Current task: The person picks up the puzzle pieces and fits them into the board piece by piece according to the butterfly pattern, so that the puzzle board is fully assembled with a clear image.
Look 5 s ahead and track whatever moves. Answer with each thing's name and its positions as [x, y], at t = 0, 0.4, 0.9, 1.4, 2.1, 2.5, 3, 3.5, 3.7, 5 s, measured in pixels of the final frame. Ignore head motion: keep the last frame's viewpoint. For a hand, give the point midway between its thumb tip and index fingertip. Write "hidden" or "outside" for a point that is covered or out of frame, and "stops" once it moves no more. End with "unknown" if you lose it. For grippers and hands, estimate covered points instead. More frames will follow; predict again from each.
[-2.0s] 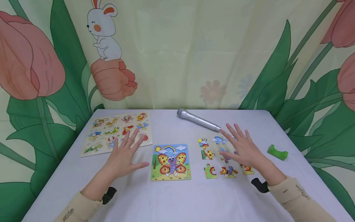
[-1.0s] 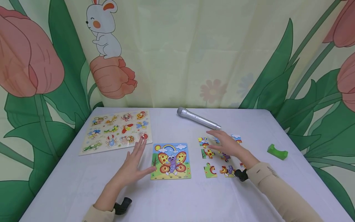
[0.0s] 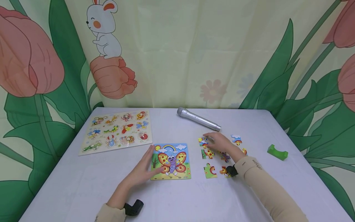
sun corner puzzle piece: [202, 142] [203, 142] [201, 141] [192, 143] [176, 147] [166, 149] [161, 149] stops
right hand: [207, 141] [206, 142] [205, 141] [196, 142] [178, 148] [169, 150] [163, 151] [162, 152] [162, 152] [198, 138]

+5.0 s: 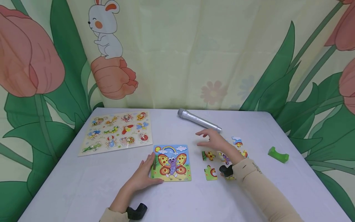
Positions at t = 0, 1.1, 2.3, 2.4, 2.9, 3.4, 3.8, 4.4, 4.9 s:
rainbow puzzle piece: hidden [219, 141] [216, 142] [214, 142] [198, 146] [182, 149] [173, 151] [169, 151] [169, 151]
right hand: [199, 140] [224, 141] [221, 143] [219, 143] [203, 146] [186, 150] [177, 152] [172, 153] [172, 154]

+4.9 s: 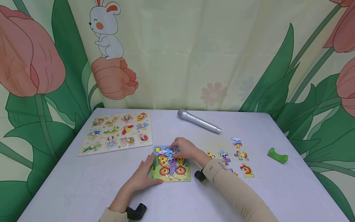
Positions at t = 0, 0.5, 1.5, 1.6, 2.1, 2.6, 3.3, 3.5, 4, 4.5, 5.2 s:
cloud corner puzzle piece: [237, 142] [237, 142] [237, 142] [237, 142] [237, 142] [237, 142] [237, 142] [237, 143] [237, 143] [238, 143] [222, 142]
right hand: [172, 154] [171, 155] [174, 148] [176, 147] [194, 142] [220, 141] [239, 141] [241, 142] [242, 143] [241, 144] [225, 142]

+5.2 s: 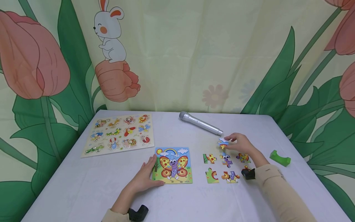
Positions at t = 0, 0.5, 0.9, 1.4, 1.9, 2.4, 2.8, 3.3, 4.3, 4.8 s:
cloud corner puzzle piece: [224, 144] [203, 148] [190, 151] [184, 152] stops
right hand: [227, 144] [206, 148] [192, 152] [186, 155] [184, 156] [184, 157] [184, 156] [186, 153] [210, 158] [212, 159]

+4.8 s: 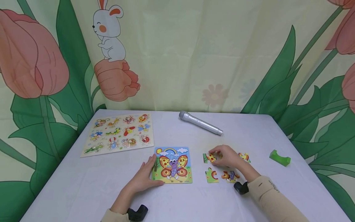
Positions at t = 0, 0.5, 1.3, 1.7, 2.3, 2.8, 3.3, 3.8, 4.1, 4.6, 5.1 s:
tree and yellow wing puzzle piece: [210, 158] [209, 157] [190, 159] [177, 161] [164, 162] stops
right hand: [212, 159] [211, 159] [192, 161] [179, 163] [167, 165] [164, 165] [164, 166] [164, 165] [168, 162] [184, 157] [205, 154]

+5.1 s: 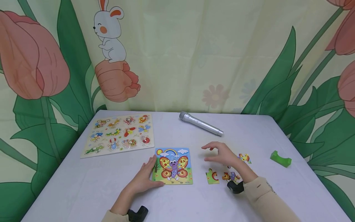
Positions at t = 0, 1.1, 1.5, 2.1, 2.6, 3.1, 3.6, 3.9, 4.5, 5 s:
purple butterfly face puzzle piece: hidden [227, 160] [227, 160] [222, 159] [209, 156] [194, 157] [181, 159] [176, 161] stops
right hand: [205, 155] [230, 161] [230, 161] [227, 158] [213, 156] [198, 156] [184, 159] [179, 161] [177, 164] [176, 164]

